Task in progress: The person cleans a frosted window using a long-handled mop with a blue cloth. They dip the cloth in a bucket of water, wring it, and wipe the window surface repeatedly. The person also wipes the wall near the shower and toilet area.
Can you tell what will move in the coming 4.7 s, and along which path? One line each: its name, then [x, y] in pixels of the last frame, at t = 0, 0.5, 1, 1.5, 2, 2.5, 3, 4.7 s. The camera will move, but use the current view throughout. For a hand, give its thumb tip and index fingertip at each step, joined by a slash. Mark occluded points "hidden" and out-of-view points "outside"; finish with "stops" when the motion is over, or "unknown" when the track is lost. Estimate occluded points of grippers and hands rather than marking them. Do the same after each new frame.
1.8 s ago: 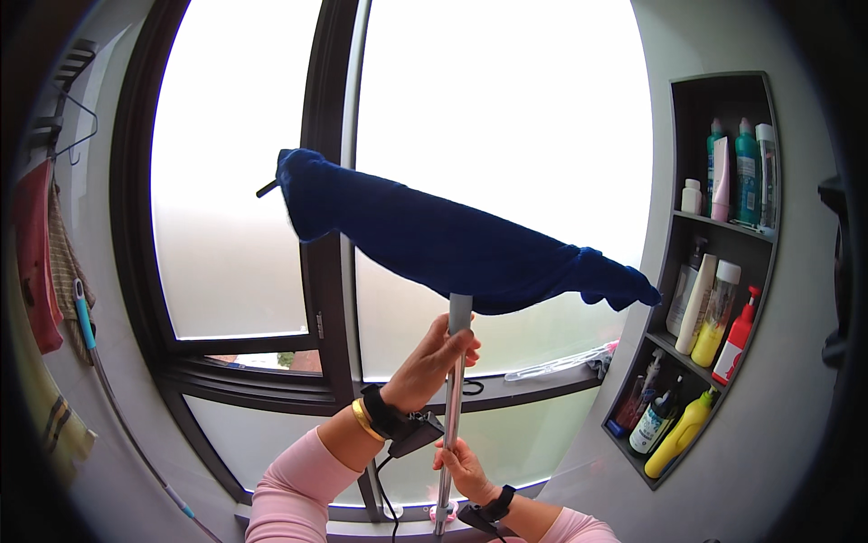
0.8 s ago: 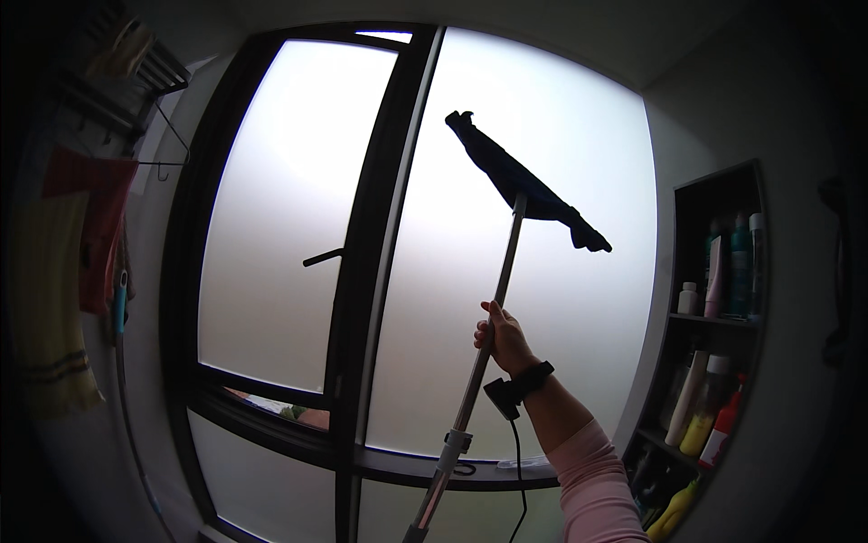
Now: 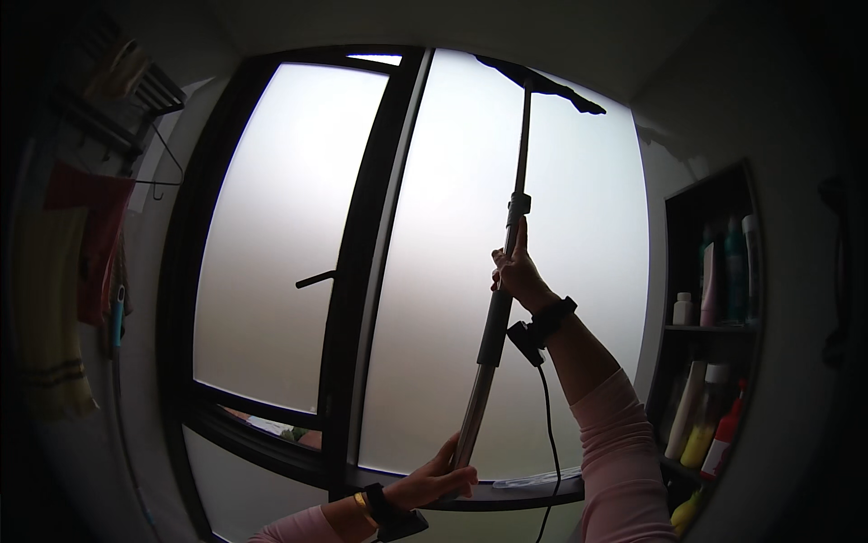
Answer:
long-handled metal mop: [518, 210] [525, 210] [600, 199] [572, 305] [505, 502] [498, 279] [418, 507] outside
blue cloth: [537, 81] [520, 79] [588, 103] [574, 154] [583, 283] [506, 135] [488, 257] [550, 398]
left hand: [469, 464]/[472, 433] [516, 483]/[515, 451] [575, 428]/[573, 397] [490, 528]/[490, 520] outside [433, 511]/[419, 509] outside unknown
right hand: [492, 255]/[524, 222] [506, 266]/[534, 224] [588, 231]/[608, 204] [550, 350]/[583, 318] [443, 539]/[490, 520] [472, 328]/[509, 291] outside outside

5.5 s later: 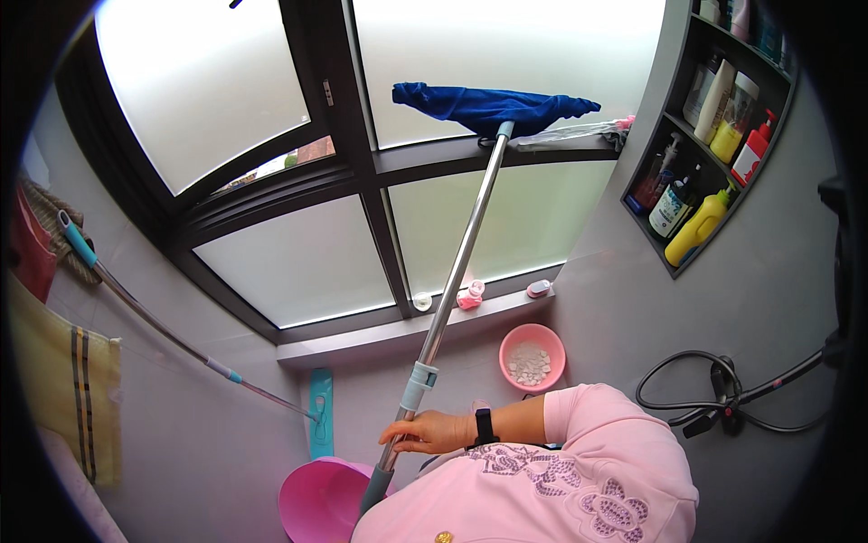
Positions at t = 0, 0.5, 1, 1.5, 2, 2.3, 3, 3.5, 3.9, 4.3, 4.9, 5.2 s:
long-handled metal mop: [423, 375] [426, 360] [380, 371] [313, 381] [327, 320] [342, 312] hidden hidden [308, 199] outside [673, 5] hidden
blue cloth: [495, 107] [492, 80] [452, 53] [376, 33] outside outside hidden hidden outside hidden hidden hidden
left hand: [365, 512]/[359, 518] [367, 507]/[363, 514] [356, 534]/[352, 540] [343, 539]/[338, 539] [353, 495]/[344, 495] [378, 490]/[366, 491] [397, 500]/[361, 485] [397, 357]/[346, 347] [408, 450]/[382, 449] [422, 398]/[393, 389] [521, 342]/[503, 328] [560, 340]/[540, 312]
right hand: [398, 450]/[382, 441] [400, 436]/[379, 421] [360, 452]/[335, 445] [312, 496]/[288, 501] [363, 463]/[341, 471] [410, 476]/[394, 481] [196, 11]/outside unknown

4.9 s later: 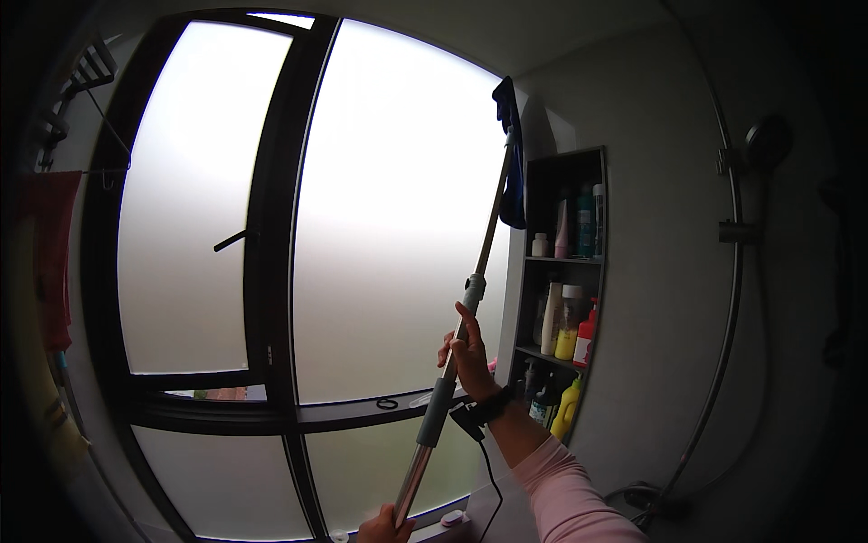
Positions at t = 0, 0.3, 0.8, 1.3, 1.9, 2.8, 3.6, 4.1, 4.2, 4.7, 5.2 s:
long-handled metal mop: [475, 288] [504, 256] [565, 280] [527, 271] [509, 283] [561, 242] [577, 186] [590, 179] [591, 202] [544, 323] [489, 323]
blue cloth: [514, 153] [537, 145] [612, 124] [574, 147] [538, 159] [559, 116] [534, 90] [545, 83] [553, 90] [550, 157] [485, 180]
left hand: [413, 521]/[398, 516] [438, 511]/[418, 496] [418, 520]/[409, 508] [416, 499]/[410, 490] [438, 502]/[431, 497] [445, 473]/[444, 467] [538, 471]/[536, 465] [537, 461]/[536, 457] [521, 471]/[517, 468] [430, 509]/[418, 508] [408, 515]/[396, 520]
right hand: [452, 342]/[457, 303] [488, 308]/[495, 270] [526, 351]/[551, 302] [492, 332]/[513, 290] [477, 337]/[492, 302] [545, 294]/[568, 259] [597, 237]/[598, 199] [608, 229]/[615, 188] [597, 257]/[604, 217] [498, 370]/[513, 340] [458, 372]/[468, 341]

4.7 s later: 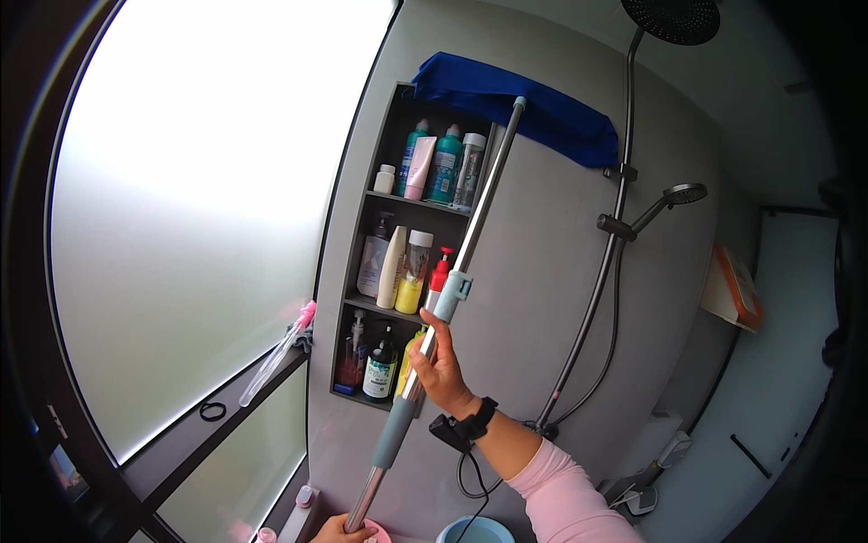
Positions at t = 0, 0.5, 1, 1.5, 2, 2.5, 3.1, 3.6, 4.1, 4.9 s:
long-handled metal mop: [454, 288] [380, 288] [336, 292] [209, 332] [245, 173] [280, 139] [259, 298] [276, 391] [254, 338] [284, 305]
blue cloth: [518, 105] [421, 92] [397, 44] [278, 50] [283, 54] [317, 71] [279, 190] [288, 238] [286, 164] [302, 109]
left hand: [377, 531]/[363, 536] outside outside outside [224, 496]/[191, 458] [216, 342]/[197, 294] [248, 532]/[221, 502] outside outside/[218, 542] outside
right hand: [411, 351]/[421, 310] [349, 364]/[354, 316] [300, 398]/[305, 333] [200, 448]/[196, 372] [245, 221]/[273, 170] [297, 125]/[322, 105] [255, 339]/[270, 298] [268, 443]/[276, 403] [240, 395]/[241, 353] [255, 411]/[254, 344]

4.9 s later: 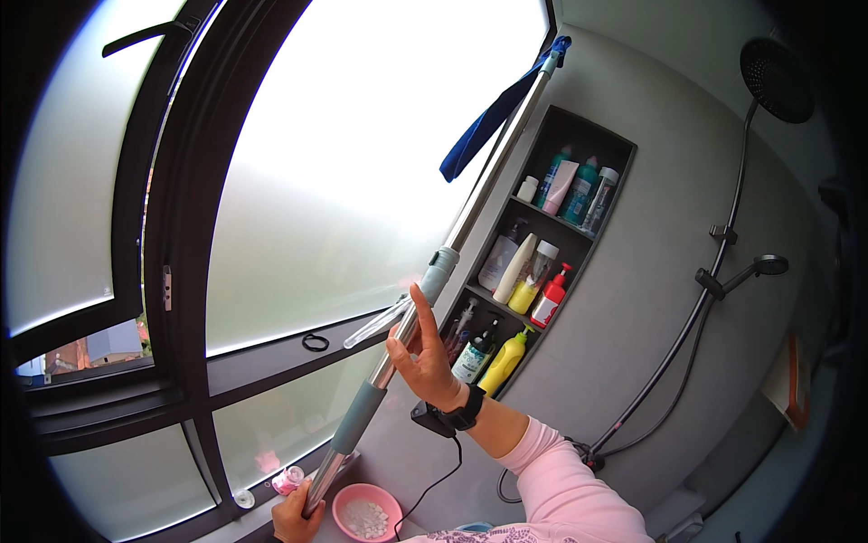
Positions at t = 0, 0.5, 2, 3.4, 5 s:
long-handled metal mop: [442, 265] [554, 289] [626, 282] [551, 374] [543, 395]
blue cloth: [498, 113] [667, 153] [700, 209] [674, 236] [635, 271]
left hand: [320, 504]/[305, 479] [375, 509]/[368, 482] [388, 512]/[395, 487] [379, 530]/[376, 506] [468, 490]/[463, 482]
right hand: [392, 343]/[415, 286] [495, 365]/[531, 313] [570, 331]/[601, 285] [503, 420]/[525, 385] [595, 321]/[610, 310]

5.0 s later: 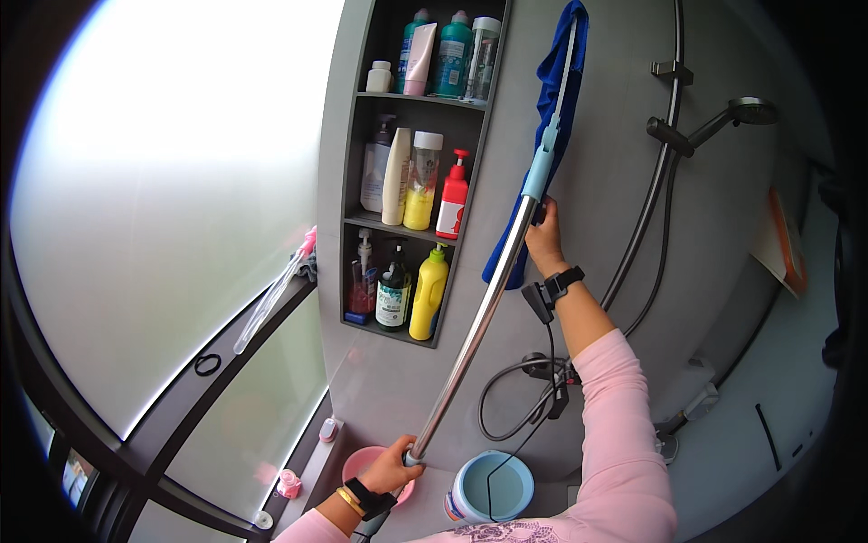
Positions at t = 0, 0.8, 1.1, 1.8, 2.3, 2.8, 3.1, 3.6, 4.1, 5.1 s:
long-handled metal mop: [475, 333] [362, 415] [351, 440] [339, 461] [359, 495] [361, 495] [341, 486] [335, 487] [366, 522] [358, 527]
blue cloth: [556, 136] [294, 297] [366, 348] [373, 400] [326, 400] [312, 404] [336, 420] [296, 398] [290, 450] [293, 479]
left hand: [426, 467]/[420, 456] [340, 310]/[348, 312] [333, 352]/[348, 352] [319, 370]/[327, 373] [304, 366]/[305, 357] [296, 382]/[288, 366] [247, 377]/[267, 372] [297, 407]/[304, 386] [176, 391]/[194, 375] [202, 432]/[217, 421]
right hand: [521, 214]/[537, 193] [443, 407]/[440, 369] [480, 315]/[467, 322] [467, 394]/[462, 380] [460, 464]/[446, 443] [441, 459]/[422, 473] [490, 413]/[458, 408] [413, 447]/[399, 432] [460, 466]/[443, 459] [453, 471]/[436, 464]

